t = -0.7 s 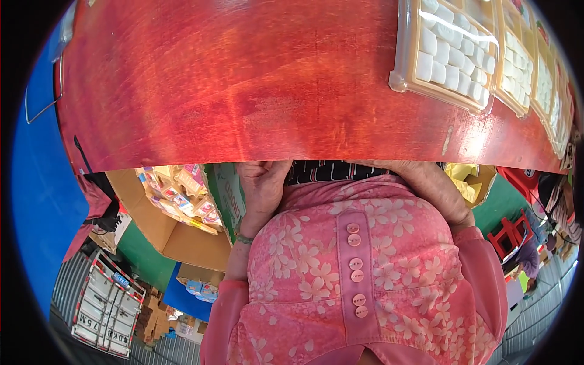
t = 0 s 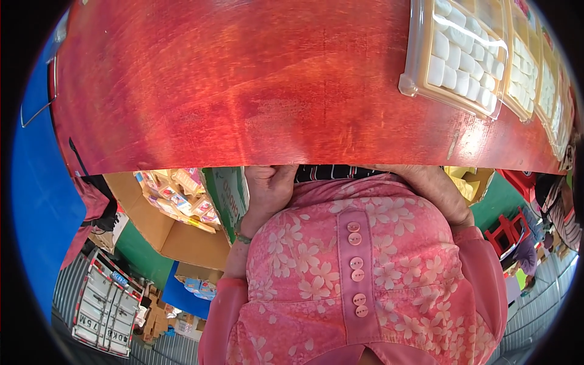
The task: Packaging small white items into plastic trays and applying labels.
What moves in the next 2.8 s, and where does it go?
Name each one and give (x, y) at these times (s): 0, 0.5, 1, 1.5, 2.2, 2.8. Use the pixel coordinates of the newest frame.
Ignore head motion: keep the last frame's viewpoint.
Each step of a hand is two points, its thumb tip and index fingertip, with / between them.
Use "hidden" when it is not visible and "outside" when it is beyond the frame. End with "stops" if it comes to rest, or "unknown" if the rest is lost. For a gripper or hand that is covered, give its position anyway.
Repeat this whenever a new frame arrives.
left hand: (298, 153)/(295, 149) (302, 154)/(298, 148) (299, 151)/(300, 150) (299, 152)/(298, 146) (303, 156)/(298, 147) (287, 149)/(285, 139)
right hand: (357, 133)/(343, 108) (380, 107)/(342, 103) (350, 114)/(328, 103) (352, 122)/(334, 109) unknown

